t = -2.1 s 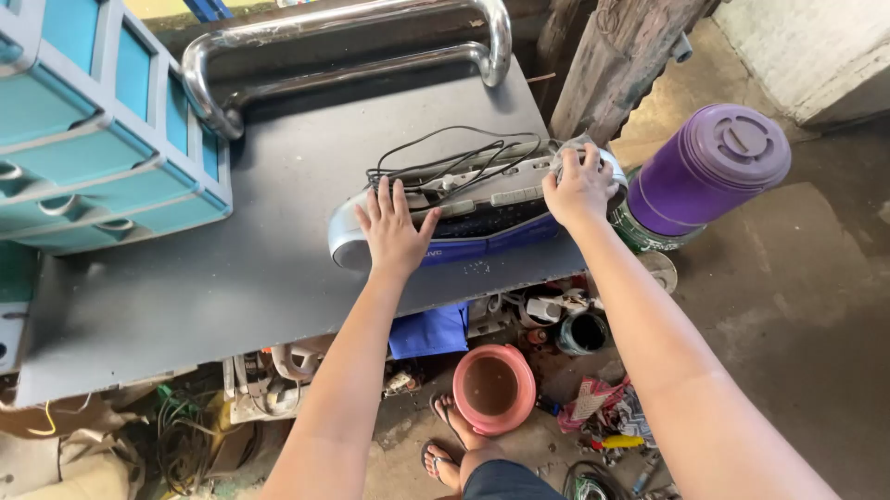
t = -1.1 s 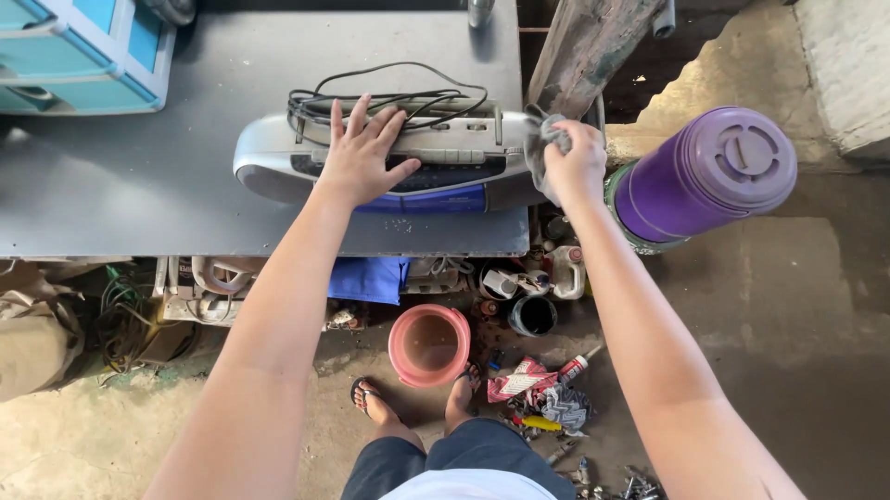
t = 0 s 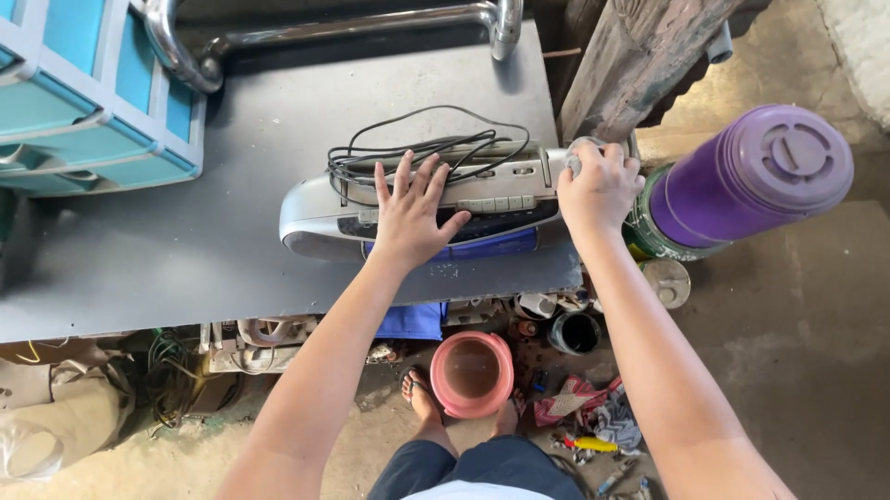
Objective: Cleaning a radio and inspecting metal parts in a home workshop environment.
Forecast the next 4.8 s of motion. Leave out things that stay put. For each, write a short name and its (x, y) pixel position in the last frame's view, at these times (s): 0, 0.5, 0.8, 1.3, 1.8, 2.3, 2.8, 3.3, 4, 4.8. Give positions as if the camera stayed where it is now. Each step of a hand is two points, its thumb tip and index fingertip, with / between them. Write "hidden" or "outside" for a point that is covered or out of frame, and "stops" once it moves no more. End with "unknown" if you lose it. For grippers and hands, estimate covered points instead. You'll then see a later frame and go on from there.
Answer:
gray cleaning cloth: (580, 153) (583, 154) (616, 180) (567, 187) (468, 199) (430, 193) (365, 167) (345, 183) (340, 175) (356, 169)
black power cord: (428, 146) (428, 146) (428, 146) (428, 146) (423, 155) (400, 152) (370, 143) (386, 142) (394, 138) (392, 131)
left hand: (468, 215)/(442, 163) (469, 215)/(443, 164) (471, 219)/(443, 169) (461, 221)/(433, 171) (353, 191)/(339, 169) (338, 176)/(332, 156) (335, 199)/(335, 192) (326, 194)/(332, 192) (325, 187)/(324, 193) (322, 185)/(321, 193)
right hand: (570, 170)/(573, 155) (572, 169)/(577, 151) (606, 172)/(613, 156) (553, 187)/(545, 169) (464, 202)/(457, 189) (426, 200)/(422, 189) (371, 181)/(360, 170) (353, 194)/(336, 184) (353, 181)/(340, 175) (365, 174)/(359, 170)

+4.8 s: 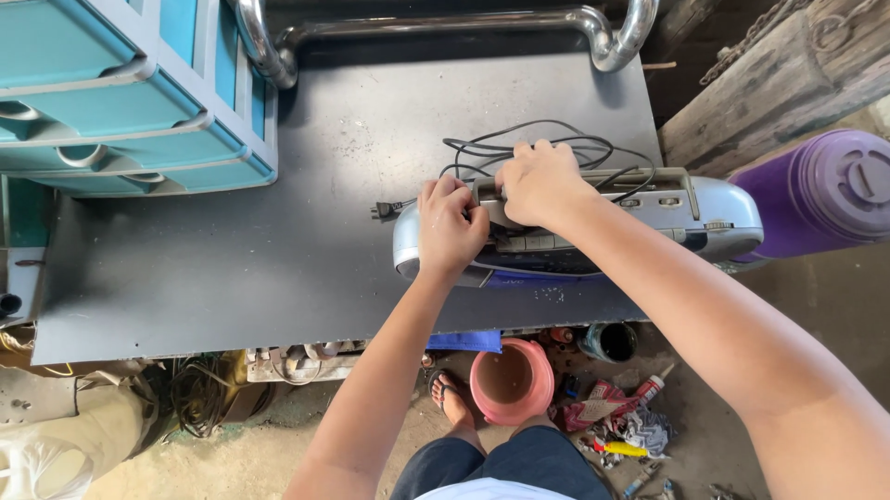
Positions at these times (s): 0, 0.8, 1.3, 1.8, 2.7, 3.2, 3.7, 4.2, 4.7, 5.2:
silver and blue portable radio: (570, 231) (570, 231) (570, 231) (570, 231) (570, 231) (570, 231) (570, 231) (582, 247) (582, 234) (577, 236)
gray cleaning cloth: (503, 192) (495, 206) (519, 208) (490, 206) (692, 260) (716, 282) (793, 295) (748, 180) (676, 166) (620, 165)
black power cord: (535, 150) (542, 166) (505, 162) (553, 161) (558, 179) (580, 198) (556, 198) (572, 198) (556, 165) (541, 157)
left hand: (473, 209)/(470, 217) (474, 214)/(469, 222) (472, 214)/(467, 221) (475, 213)/(469, 221) (545, 196)/(536, 190) (565, 233)/(548, 222) (557, 173)/(541, 183) (549, 217)/(527, 198) (549, 193)/(556, 202) (526, 180)/(528, 160)
right hand: (518, 199)/(502, 191) (512, 208)/(485, 200) (512, 194)/(491, 188) (505, 205)/(504, 192) (691, 243)/(694, 211) (721, 272)/(713, 239) (793, 276)/(783, 242) (739, 186)/(734, 159) (692, 173)/(658, 164) (612, 182)/(599, 164)

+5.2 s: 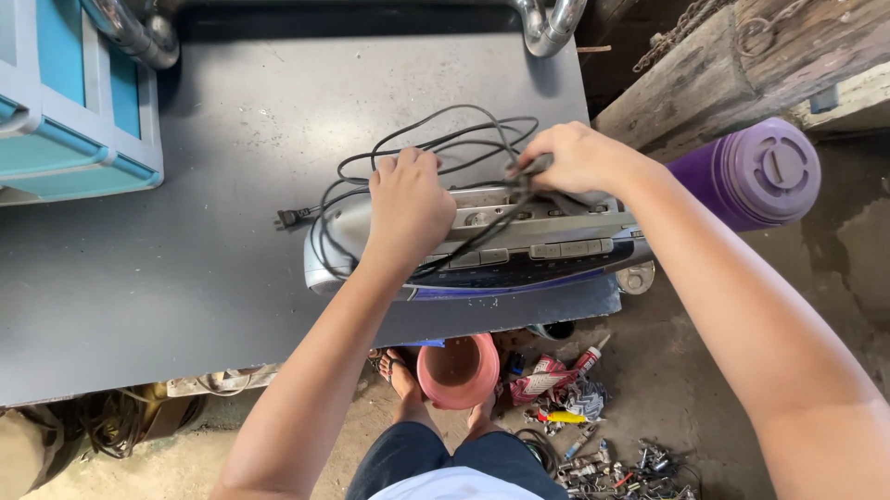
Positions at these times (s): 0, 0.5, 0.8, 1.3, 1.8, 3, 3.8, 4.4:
silver and blue portable radio: (494, 244) (501, 245) (500, 247) (501, 245) (504, 245) (510, 244) (511, 248) (506, 254)
gray cleaning cloth: (535, 174) (461, 187) (465, 200) (459, 177) (428, 179) (509, 183) (529, 184) (587, 190)
black power cord: (445, 167) (433, 168) (434, 167) (423, 166) (419, 153) (457, 163) (456, 170) (469, 181)
left hand: (431, 190)/(435, 165) (419, 168)/(435, 168) (397, 193)/(409, 167) (388, 192)/(382, 161) (376, 195)/(378, 159) (487, 188)/(430, 168) (498, 205)/(429, 173) (504, 206)/(456, 169)
right hand: (526, 193)/(514, 169) (478, 207)/(455, 196) (480, 203)/(466, 195) (469, 188)/(450, 174) (458, 195)/(435, 199) (521, 194)/(502, 188) (541, 196)/(533, 202) (593, 200)/(578, 190)

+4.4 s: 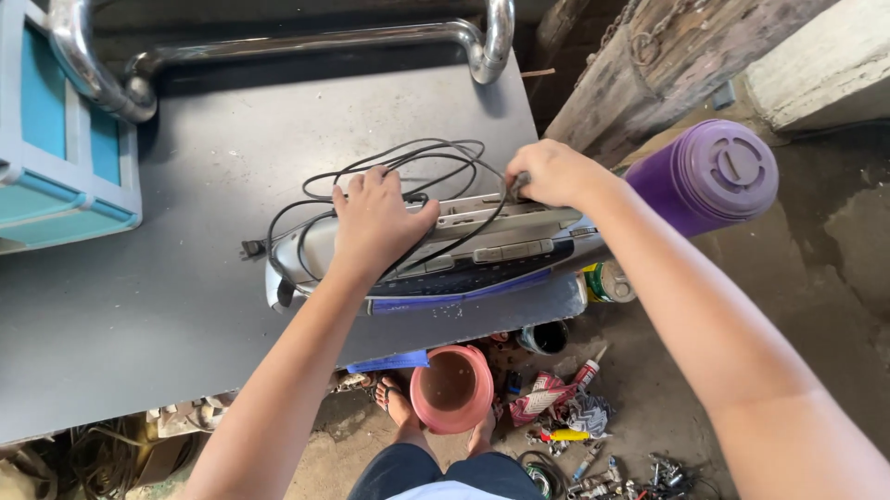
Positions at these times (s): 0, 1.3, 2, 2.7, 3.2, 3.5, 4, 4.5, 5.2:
gray cleaning cloth: (519, 185) (521, 181) (508, 184) (479, 195) (495, 185) (571, 161) (617, 210) (634, 256) (619, 228)
left hand: (435, 204)/(393, 178) (427, 201)/(378, 173) (424, 197)/(375, 168) (416, 197)/(371, 167) (416, 197)/(371, 171) (416, 200)/(399, 188) (585, 225)/(589, 207) (560, 265)/(563, 235) (548, 257)/(521, 218)
right hand: (525, 194)/(510, 186) (514, 171)/(529, 159) (504, 201)/(501, 185) (491, 191)/(486, 199) (511, 191)/(501, 200) (573, 170)/(562, 169) (599, 225)/(609, 199) (633, 238)/(627, 224) (618, 202)/(610, 199)

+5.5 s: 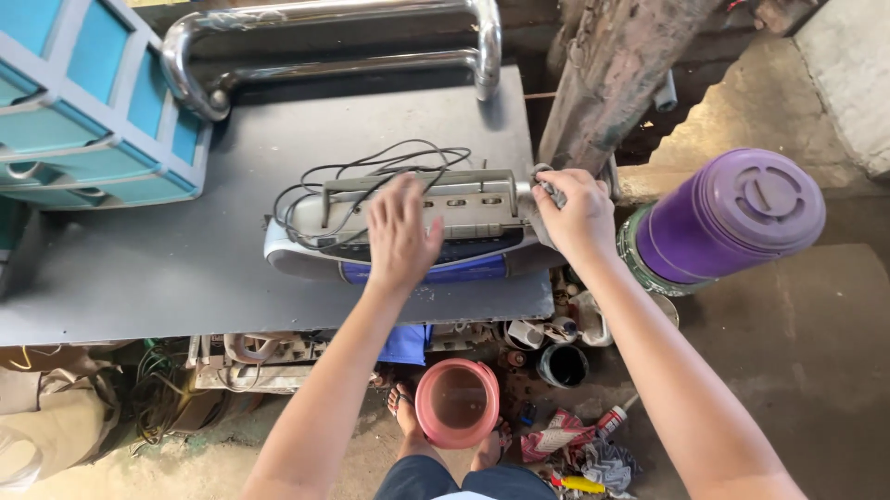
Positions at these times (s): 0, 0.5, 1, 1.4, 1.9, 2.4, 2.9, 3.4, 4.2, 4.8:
gray cleaning cloth: (544, 203) (529, 200) (510, 208) (404, 193) (405, 167) (405, 214) (397, 208) (415, 205) (419, 303) (321, 221)
black power cord: (369, 187) (360, 165) (376, 191) (342, 194) (351, 174) (386, 187) (389, 187) (367, 178) (367, 216) (316, 232)
left hand: (437, 216)/(418, 183) (414, 125)/(413, 137) (413, 223)/(411, 224) (384, 232)/(383, 232) (273, 204)/(276, 204) (302, 180)/(315, 155) (337, 169)/(342, 183) (277, 131)/(287, 148) (283, 259)/(290, 262) (249, 273)/(248, 265)
right hand: (536, 191)/(541, 175) (516, 207)/(526, 183) (537, 167)/(528, 153) (422, 153)/(416, 161) (410, 129)/(401, 143) (399, 211)/(390, 178) (397, 207)/(394, 179) (414, 196)/(420, 170) (409, 260)/(419, 243) (338, 186)/(315, 183)

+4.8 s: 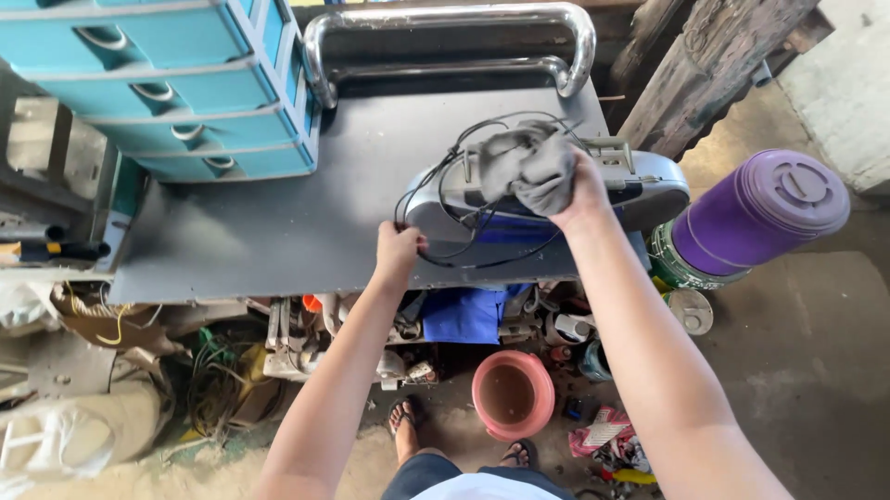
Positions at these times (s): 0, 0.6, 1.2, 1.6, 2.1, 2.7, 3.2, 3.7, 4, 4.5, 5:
gray cleaning cloth: (528, 167) (606, 159) (505, 182) (528, 144) (487, 152) (547, 107) (454, 171) (496, 204) (508, 239) (450, 259) (365, 251)
black power cord: (473, 194) (504, 158) (526, 163) (517, 166) (532, 148) (503, 164) (494, 153) (498, 174) (496, 191) (482, 233) (410, 227)
left hand: (418, 227)/(410, 223) (469, 194)/(480, 184) (480, 228)/(487, 211) (447, 206)/(453, 201) (478, 165)/(480, 177) (418, 207)/(419, 211) (387, 155)/(378, 150) (480, 232)/(473, 235) (499, 277)/(489, 279) (399, 341)/(390, 346) (239, 273)/(263, 265)
right hand: (553, 136)/(531, 133) (648, 164)/(622, 145) (527, 157)/(533, 155) (574, 118)/(556, 116) (508, 161)/(487, 150) (568, 101)/(563, 98) (440, 186)/(460, 165) (497, 217)/(505, 205) (526, 249)/(522, 245) (480, 249)/(462, 242) (400, 242)/(381, 239)

